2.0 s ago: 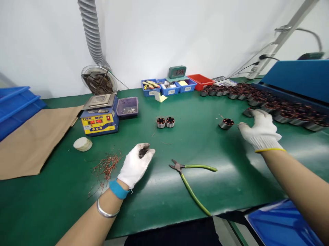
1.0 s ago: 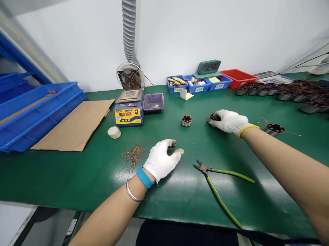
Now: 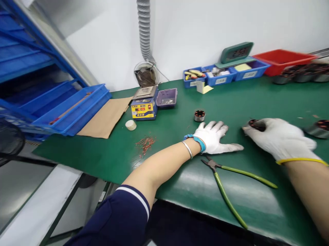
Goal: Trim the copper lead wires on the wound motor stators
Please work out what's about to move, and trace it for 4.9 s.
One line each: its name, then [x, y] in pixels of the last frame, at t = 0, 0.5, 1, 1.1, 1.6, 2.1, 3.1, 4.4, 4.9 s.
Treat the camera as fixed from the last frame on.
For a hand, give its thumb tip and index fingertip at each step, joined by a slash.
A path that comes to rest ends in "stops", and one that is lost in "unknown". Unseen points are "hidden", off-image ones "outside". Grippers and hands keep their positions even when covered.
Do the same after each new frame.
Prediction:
copper-wound motor stator: [256, 126] [241, 130] [237, 132] [224, 137] [192, 142] [181, 155] [174, 153] [180, 153] [183, 157]
left hand: [244, 146]/[229, 127] [210, 158]/[198, 133] [192, 150]/[177, 132] [184, 151]/[172, 131] [200, 150]/[190, 125] [197, 166]/[180, 127] [182, 164]/[188, 135] [188, 163]/[183, 142] [192, 166]/[191, 156]
right hand: [243, 125]/[250, 131] [228, 130]/[237, 132] [225, 133]/[226, 133] [216, 140]/[216, 135] [217, 169]/[222, 163] [191, 152]/[191, 155] [201, 150]/[206, 153] unknown

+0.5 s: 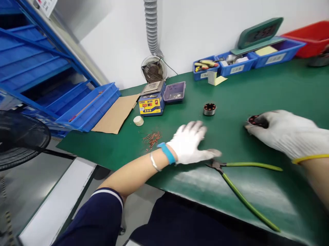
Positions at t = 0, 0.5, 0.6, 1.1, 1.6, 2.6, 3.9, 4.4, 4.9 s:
copper-wound motor stator: [256, 123] [251, 125] [235, 131] [198, 136] [186, 149] [179, 147] [185, 146] [188, 151] [187, 151]
left hand: [218, 153]/[206, 128] [199, 145]/[184, 127] [191, 146]/[178, 127] [208, 145]/[197, 120] [203, 161]/[186, 121] [188, 159]/[195, 129] [194, 158]/[189, 137] [199, 161]/[198, 151] [199, 160]/[200, 155]
right hand: [240, 123]/[252, 126] [236, 127]/[238, 127] [226, 134]/[226, 130] [227, 165]/[233, 159] [197, 147]/[198, 150] [209, 145]/[215, 149] unknown

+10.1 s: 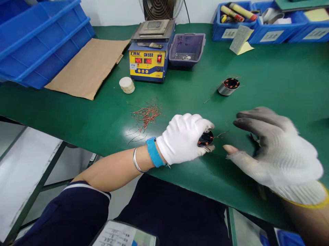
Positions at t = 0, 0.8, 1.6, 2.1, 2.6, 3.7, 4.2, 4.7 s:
copper-wound motor stator: [205, 139] [193, 139] [198, 144] [202, 148] [201, 145] [200, 144] [200, 143] [201, 142]
left hand: [213, 146]/[207, 128] [201, 147]/[189, 115] [203, 137]/[202, 138] [203, 134]/[206, 132] [213, 149]/[200, 130] [205, 157]/[202, 137] [206, 153]/[200, 136] [208, 155]/[201, 136]
right hand: [219, 141]/[225, 127] [209, 154]/[198, 146] [213, 145]/[216, 116] [215, 145]/[213, 119] unknown

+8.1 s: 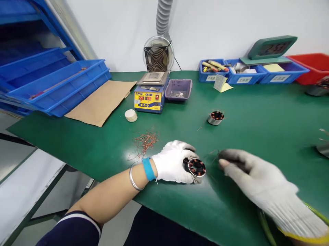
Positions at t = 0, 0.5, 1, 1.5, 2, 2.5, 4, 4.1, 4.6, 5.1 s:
copper-wound motor stator: [195, 167] [197, 168] [197, 169] [197, 169] [201, 173] [200, 172] [209, 185] [210, 188] [204, 171] [204, 177]
left hand: [201, 186]/[197, 161] [209, 184]/[195, 160] [198, 179]/[197, 137] [205, 186]/[199, 139] [213, 173]/[207, 160] [205, 183]/[203, 157] [216, 165]/[206, 175] [222, 179]/[208, 184] [222, 188]/[212, 171] [216, 193]/[209, 172]

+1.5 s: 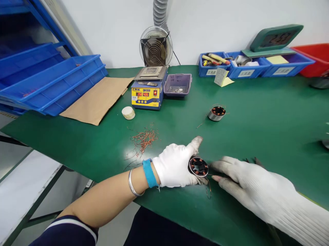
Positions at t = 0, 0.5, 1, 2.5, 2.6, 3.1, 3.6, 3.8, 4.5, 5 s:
copper-wound motor stator: [198, 167] [203, 171] [201, 170] [212, 184] [212, 188] [205, 170] [206, 176] [201, 167] [204, 168] [198, 170]
left hand: [206, 185]/[200, 136] [216, 171]/[208, 157] [207, 182]/[205, 154] [219, 163]/[208, 174] [227, 179]/[211, 183] [227, 189]/[214, 169] [219, 193]/[211, 170] [208, 177]/[205, 154] [215, 184]/[202, 163] [207, 183]/[197, 160]
right hand: [214, 173]/[211, 174] [215, 172]/[225, 186] [212, 178]/[228, 193] [223, 176]/[235, 193] [218, 175]/[230, 189] [214, 175]/[232, 190] [212, 175]/[226, 189] [214, 162]/[219, 171] [239, 166]/[229, 162] [213, 176]/[210, 175]

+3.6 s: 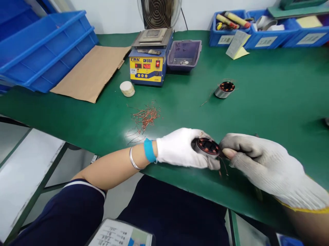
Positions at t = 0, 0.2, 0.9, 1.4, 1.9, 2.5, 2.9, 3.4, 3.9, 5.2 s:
copper-wound motor stator: [207, 148] [203, 142] [205, 143] [199, 145] [201, 142] [201, 144] [197, 143] [192, 135] [195, 132] hidden
green-handled cutting pliers: [258, 188] [258, 188] [258, 188] [258, 188] [258, 188] [258, 188] [258, 188] [266, 164] [264, 154] [217, 165]
left hand: [218, 162]/[213, 143] [209, 150]/[208, 130] [215, 156]/[204, 139] [207, 155]/[198, 137] [214, 151]/[196, 139] [212, 151]/[193, 142] [208, 149]/[194, 133] [197, 136]/[196, 129] [203, 135]/[200, 130] [202, 136]/[200, 129]
right hand: [215, 147]/[226, 159] [218, 135]/[221, 145] [240, 140]/[230, 137] [213, 149]/[210, 149] [213, 140]/[210, 141] [204, 129]/[204, 129] [241, 159]/[272, 133] [261, 177]/[277, 165] [260, 156]/[281, 141] [227, 173]/[215, 155]

